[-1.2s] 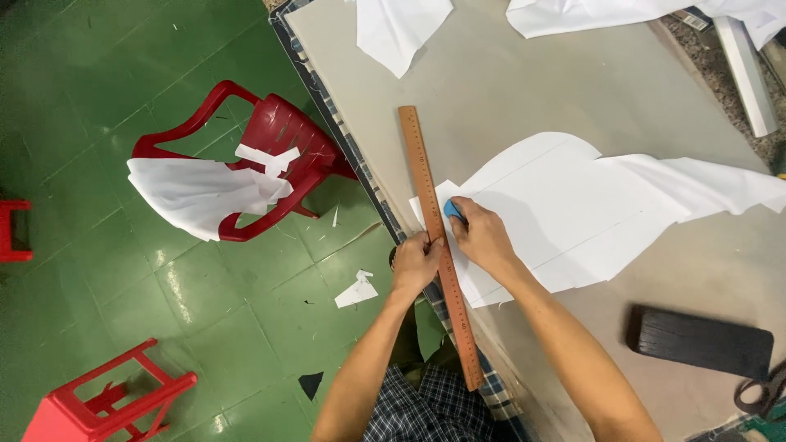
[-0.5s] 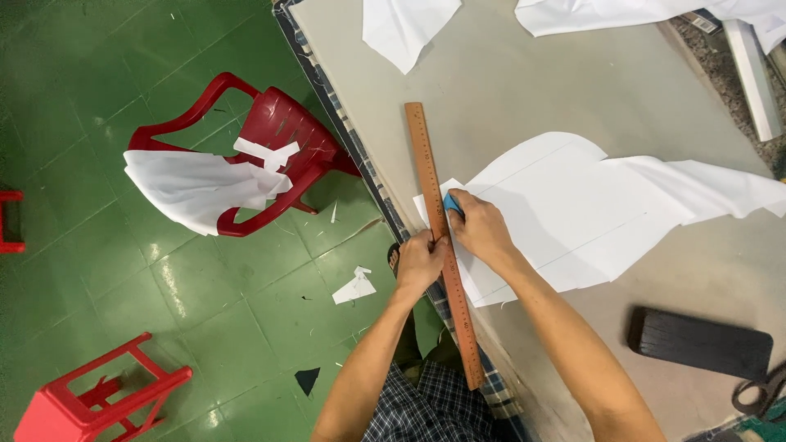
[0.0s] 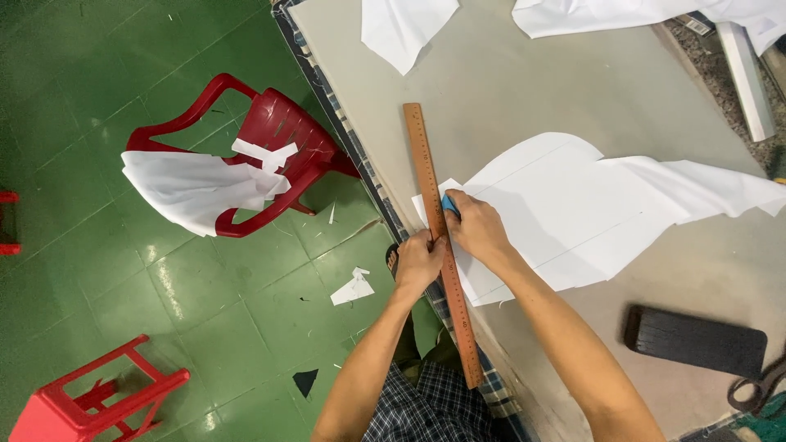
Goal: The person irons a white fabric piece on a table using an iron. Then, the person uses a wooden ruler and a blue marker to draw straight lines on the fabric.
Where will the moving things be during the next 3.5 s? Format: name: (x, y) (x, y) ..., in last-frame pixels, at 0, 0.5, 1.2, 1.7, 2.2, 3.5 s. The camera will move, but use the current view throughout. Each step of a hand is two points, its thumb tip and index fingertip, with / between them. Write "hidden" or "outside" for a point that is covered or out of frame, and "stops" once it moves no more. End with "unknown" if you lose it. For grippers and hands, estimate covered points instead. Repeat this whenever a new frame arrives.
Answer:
wooden ruler: (443, 246) (443, 246) (444, 247) (430, 253) (442, 262) (433, 253)
blue chalk marker: (448, 204) (448, 204) (461, 256) (558, 289) (523, 296) (498, 289)
left hand: (440, 238)/(436, 247) (438, 238)/(435, 249) (442, 237)/(438, 251) (425, 248)/(426, 257) (444, 263)/(443, 267) (442, 259)/(442, 264)
right hand: (450, 214)/(449, 197) (449, 211)/(447, 195) (459, 266)/(456, 249) (557, 307)/(566, 283) (525, 304)/(524, 294) (501, 298)/(500, 294)

